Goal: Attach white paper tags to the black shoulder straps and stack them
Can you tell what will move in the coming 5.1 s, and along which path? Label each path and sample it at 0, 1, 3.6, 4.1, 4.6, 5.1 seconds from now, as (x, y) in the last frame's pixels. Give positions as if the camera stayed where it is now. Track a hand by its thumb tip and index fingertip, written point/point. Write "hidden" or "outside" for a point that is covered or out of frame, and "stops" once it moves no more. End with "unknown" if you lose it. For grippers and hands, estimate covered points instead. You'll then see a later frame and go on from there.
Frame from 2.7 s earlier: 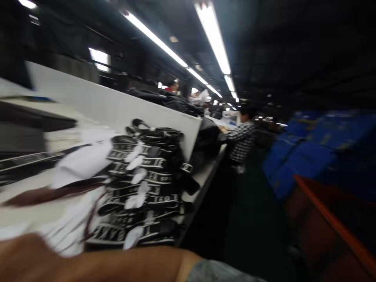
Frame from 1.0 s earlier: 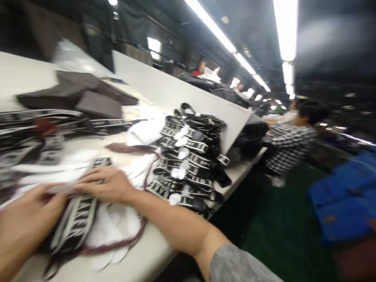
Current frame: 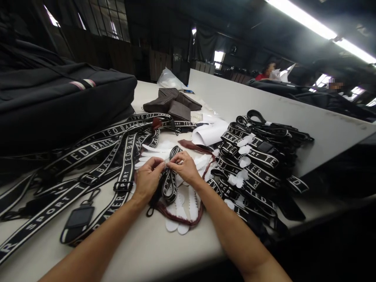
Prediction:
black lettered shoulder strap: (168, 180) (166, 183) (276, 111) (256, 128) (269, 129) (262, 134)
white paper tag: (167, 163) (164, 165) (272, 122) (246, 138) stops
left hand: (166, 163)/(164, 165) (163, 164)/(164, 167) (158, 158)/(156, 153) (156, 157)/(154, 152) unknown
right hand: (167, 164)/(170, 163) (167, 163)/(168, 165) (290, 112)/(283, 100) (254, 129)/(251, 128) (256, 145)/(260, 129) (227, 216)/(216, 208)

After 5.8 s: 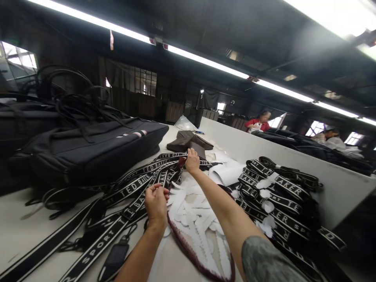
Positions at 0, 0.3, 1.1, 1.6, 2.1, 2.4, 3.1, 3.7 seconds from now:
black lettered shoulder strap: (197, 163) (193, 163) (195, 266) (209, 209) (302, 201) (279, 209) (266, 174) outside
left hand: (164, 189)/(160, 185) (164, 189)/(162, 185) (150, 174)/(168, 161) (197, 152)/(206, 148) (299, 92)/(310, 122) (269, 86)/(279, 114) (227, 96)/(233, 111) unknown
right hand: (188, 159)/(188, 150) (181, 155)/(183, 155) outside unknown

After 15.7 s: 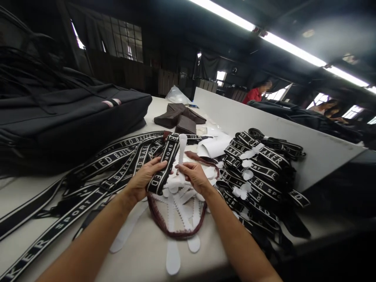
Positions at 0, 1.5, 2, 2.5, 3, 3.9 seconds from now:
black lettered shoulder strap: (164, 164) (151, 154) (175, 173) (169, 175) (171, 180) (170, 188)
white paper tag: (182, 154) (197, 160) stops
white paper tag: hidden (172, 174) (169, 159) (168, 165) (174, 167) (175, 168)
left hand: (169, 164)/(170, 160) (158, 155)/(155, 151) (180, 173)/(176, 168) (176, 171)/(172, 163) (180, 176)/(178, 169) (176, 171)/(175, 171)
right hand: (178, 166)/(176, 168) (175, 174)/(177, 174) (178, 166)/(181, 171) (175, 169)/(177, 169) stops

